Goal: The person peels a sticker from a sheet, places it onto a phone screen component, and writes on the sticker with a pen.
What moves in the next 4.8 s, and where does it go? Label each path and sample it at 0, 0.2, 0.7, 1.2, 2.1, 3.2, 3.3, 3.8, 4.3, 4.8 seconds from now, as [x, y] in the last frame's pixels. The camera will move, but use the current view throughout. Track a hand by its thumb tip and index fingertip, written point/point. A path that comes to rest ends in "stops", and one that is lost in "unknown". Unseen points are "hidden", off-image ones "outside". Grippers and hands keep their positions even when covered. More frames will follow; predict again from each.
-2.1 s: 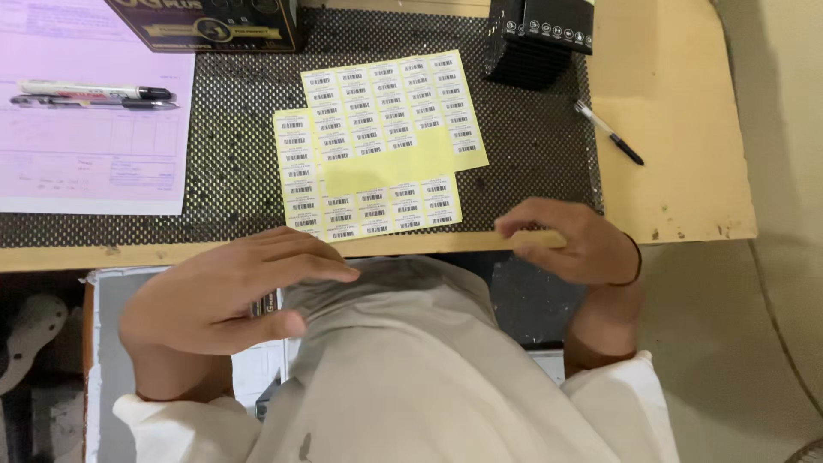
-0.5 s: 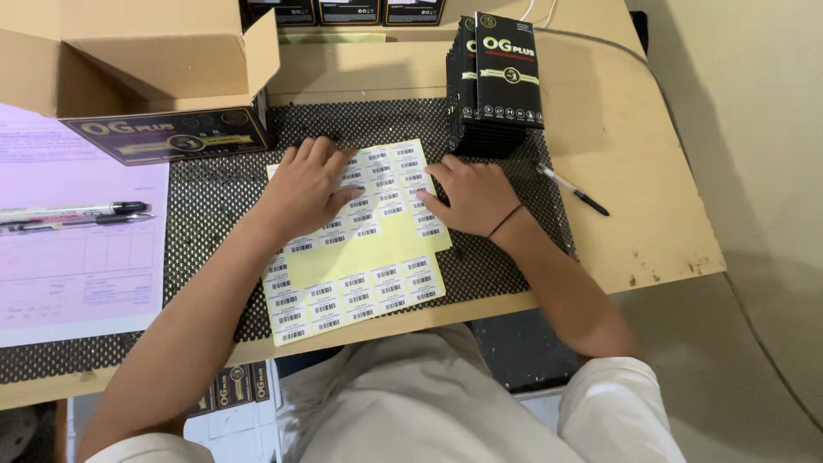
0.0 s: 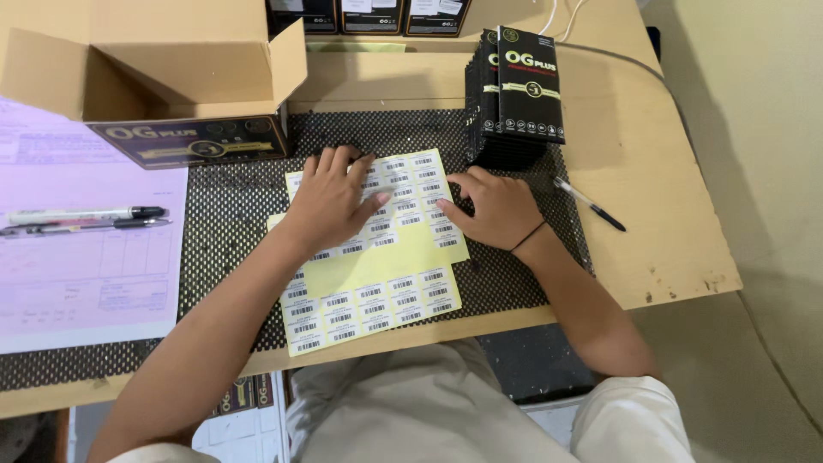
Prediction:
yellow barcode sticker sheet: [377, 216] [373, 217] [370, 217] [375, 208] [352, 192] [366, 238] [369, 251] [360, 263] [366, 275] [377, 226]
yellow barcode sticker sheet: [369, 298] [369, 298] [369, 298] [369, 298] [369, 298] [369, 298] [369, 298] [369, 298] [357, 294] [353, 259]
left hand: [386, 205]/[371, 168] [382, 208]/[370, 162] [389, 213]/[380, 172] [377, 181]/[371, 139] [368, 181]/[345, 118] [383, 219]/[362, 173] [382, 231]/[352, 187] [374, 237]/[355, 207] [377, 254]/[351, 212] [396, 204]/[376, 169]
right hand: [445, 211]/[451, 189] [444, 212]/[449, 192] [444, 210]/[443, 186] [457, 186]/[454, 170] [446, 201]/[441, 182] [438, 227]/[448, 233] [441, 239]/[456, 244] [439, 263]/[448, 247] [435, 261]/[442, 238] [445, 190]/[475, 226]

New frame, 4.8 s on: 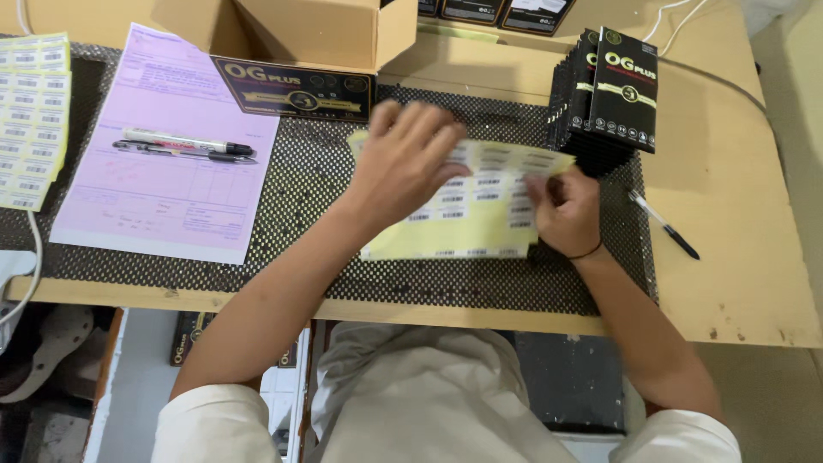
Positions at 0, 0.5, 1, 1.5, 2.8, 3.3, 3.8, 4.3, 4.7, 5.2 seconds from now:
yellow barcode sticker sheet: [453, 195] [505, 132] [486, 50] [500, 91] [491, 111] stops
yellow barcode sticker sheet: [450, 203] [530, 131] [541, 47] [537, 94] hidden hidden hidden hidden hidden hidden
black OG Plus screen package: [626, 90] [626, 90] [626, 90] [634, 89] [463, 207] [433, 233] stops
phone screen with orange flex cable: hidden hidden hidden hidden hidden [571, 164] [499, 219] [453, 214] [468, 221] [466, 231]
left hand: [478, 176]/[464, 139] [440, 134]/[424, 123] [429, 64]/[419, 22] [444, 103]/[463, 75] [501, 239]/[512, 165] [491, 258]/[448, 192] [493, 295]/[486, 264] [477, 303]/[444, 254] [473, 316]/[442, 261] [469, 317]/[441, 264]
right hand: [521, 176]/[545, 217] [564, 168]/[585, 140] [673, 141]/[702, 119] [644, 123]/[652, 118] [514, 218]/[504, 211] [659, 132]/[627, 142] [550, 169]/[545, 163] [476, 348]/[486, 348] [606, 324]/[600, 315] [608, 310]/[601, 310]

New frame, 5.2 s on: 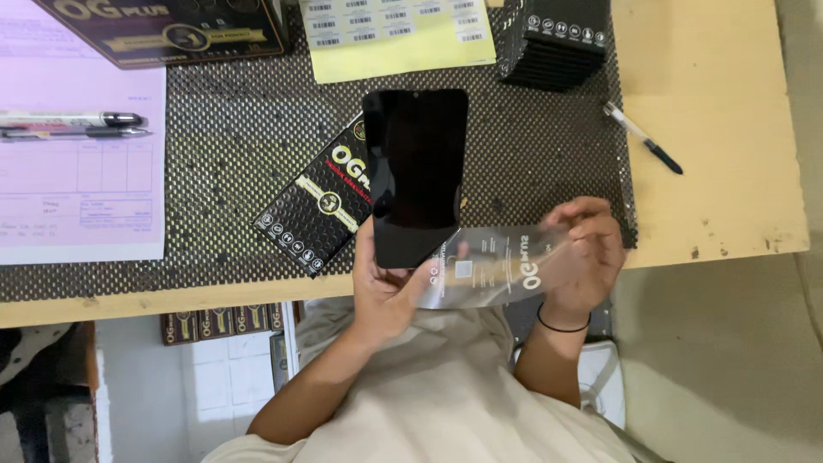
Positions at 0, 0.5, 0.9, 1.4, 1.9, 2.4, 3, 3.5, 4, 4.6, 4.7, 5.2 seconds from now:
phone screen with orange flex cable: [415, 177] [422, 186] [413, 185] [405, 184] [378, 146] [474, 212] [458, 240] [405, 259] [441, 247] [452, 210] [454, 208] [437, 195]
left hand: [431, 273]/[393, 219] [430, 271]/[397, 223] [427, 277]/[396, 232] [427, 272]/[390, 223] [419, 245]/[366, 197] [430, 265]/[444, 227] [386, 216]/[412, 213] [314, 208]/[353, 217] [370, 243]/[411, 230] [416, 297]/[411, 235] [416, 300]/[410, 234] [411, 281]/[403, 222]
right hand: [582, 246]/[575, 246] [571, 249]/[561, 246] [562, 250]/[553, 249] [551, 262]/[541, 258] [549, 256]/[541, 253] [560, 172]/[563, 190] [584, 188]/[585, 203] [534, 232]/[532, 235] [550, 229]/[548, 226] [565, 239]/[559, 239] stops

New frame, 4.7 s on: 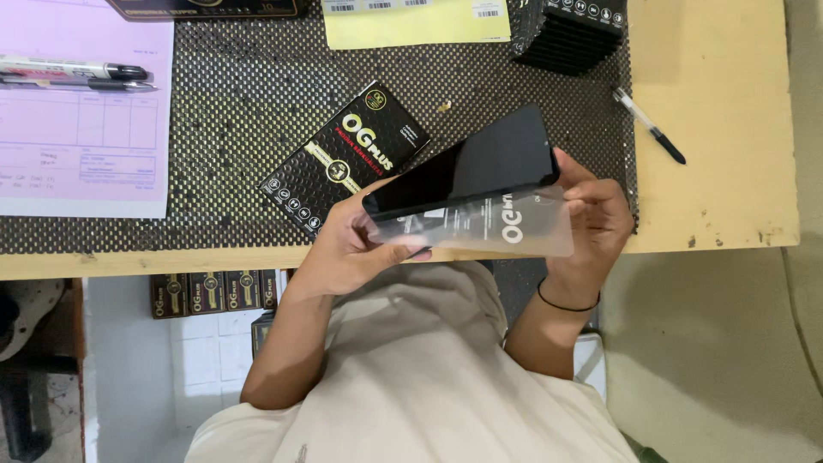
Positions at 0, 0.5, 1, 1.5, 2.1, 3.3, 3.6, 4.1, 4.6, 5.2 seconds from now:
phone screen with orange flex cable: [465, 171] [447, 160] [441, 163] [435, 153] [440, 170] [442, 184] [432, 161] [427, 154] [413, 146] [401, 149]
left hand: [422, 262]/[420, 194] [415, 246]/[411, 186] [418, 234]/[413, 180] [392, 206]/[399, 172] [399, 211]/[413, 182] [412, 234]/[421, 186] [416, 227]/[406, 166] [416, 224]/[406, 163] [389, 204]/[387, 155] [414, 259]/[375, 160]
right hand: [578, 206]/[568, 209] [575, 202]/[569, 203] [599, 153]/[585, 152] [407, 244]/[396, 232] [501, 165]/[487, 152] [502, 181]/[525, 118] [449, 175]/[450, 167] [433, 195]/[432, 194] [449, 213]/[462, 214] [440, 232]/[454, 166]

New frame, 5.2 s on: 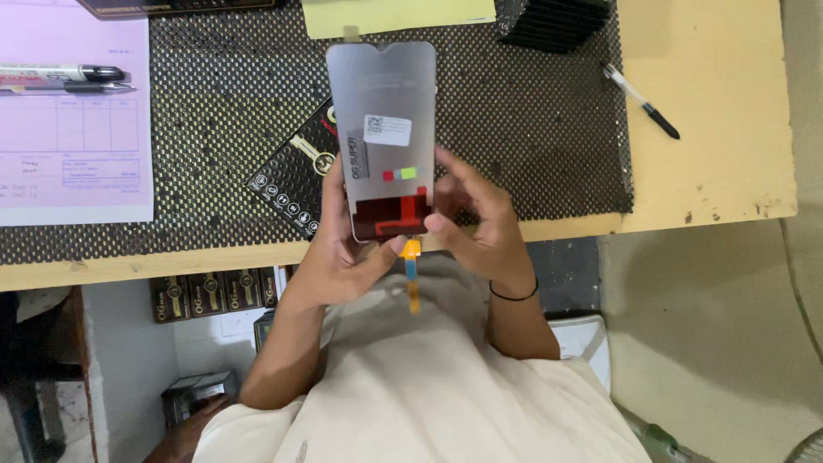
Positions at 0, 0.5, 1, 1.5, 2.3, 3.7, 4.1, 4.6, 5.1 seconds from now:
phone screen with orange flex cable: [386, 141] [410, 174] [441, 132] [429, 134] [410, 117] [457, 39] [435, 43] [375, 168] [356, 170]
left hand: [405, 252]/[360, 154] [444, 281]/[358, 200] [425, 270]/[431, 262] [399, 266]/[423, 289] [428, 265]/[427, 245] [486, 315]/[494, 289] [473, 265]/[474, 240] [423, 254]/[429, 242] [407, 268]/[402, 239]
right hand: [431, 224]/[442, 155] [436, 234]/[438, 236] [459, 214]/[450, 215] [450, 212]/[441, 212] [437, 205]/[431, 212] [484, 105]/[466, 125] [457, 120]/[440, 129] [427, 187]/[425, 218] [402, 209]/[394, 236]

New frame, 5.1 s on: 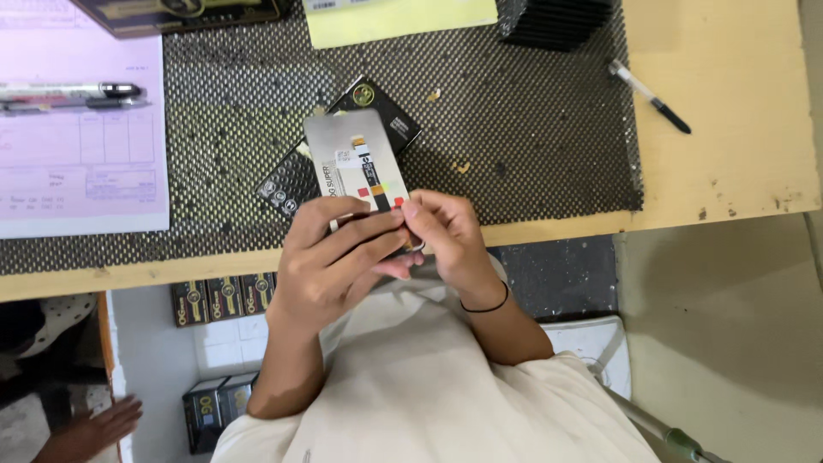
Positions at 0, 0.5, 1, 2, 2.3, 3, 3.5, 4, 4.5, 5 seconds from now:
yellow barcode sticker sheet: [400, 15] [400, 15] [400, 15] outside outside stops
phone screen with orange flex cable: [363, 177] [359, 181] [336, 176] [340, 172] [334, 170] [338, 166] [324, 169] [329, 176] [329, 173] [334, 181]
small white barcode sticker: hidden hidden hidden [435, 3] outside [352, 198] [340, 188] [337, 191] [337, 190] [346, 196]
clear pen with black grip: [651, 96] [651, 96] [651, 96] [651, 96] [651, 96] [651, 96] [651, 96] [651, 96] [655, 98] [474, 228]
left hand: [412, 272]/[408, 244] [358, 208]/[365, 200] [337, 198]/[338, 188] [341, 203]/[344, 185] [340, 205]/[326, 166] [375, 217]/[348, 188] [366, 209]/[332, 180] [321, 198]/[310, 162] [316, 205]/[305, 169] [357, 206]/[328, 176]
right hand: [409, 214]/[402, 241] [396, 238]/[403, 240] outside [407, 28]/[417, 24] outside [352, 200]/[375, 190] [355, 174]/[390, 146] [500, 152]/[495, 139] [654, 127]/[656, 114] [420, 219]/[441, 220]

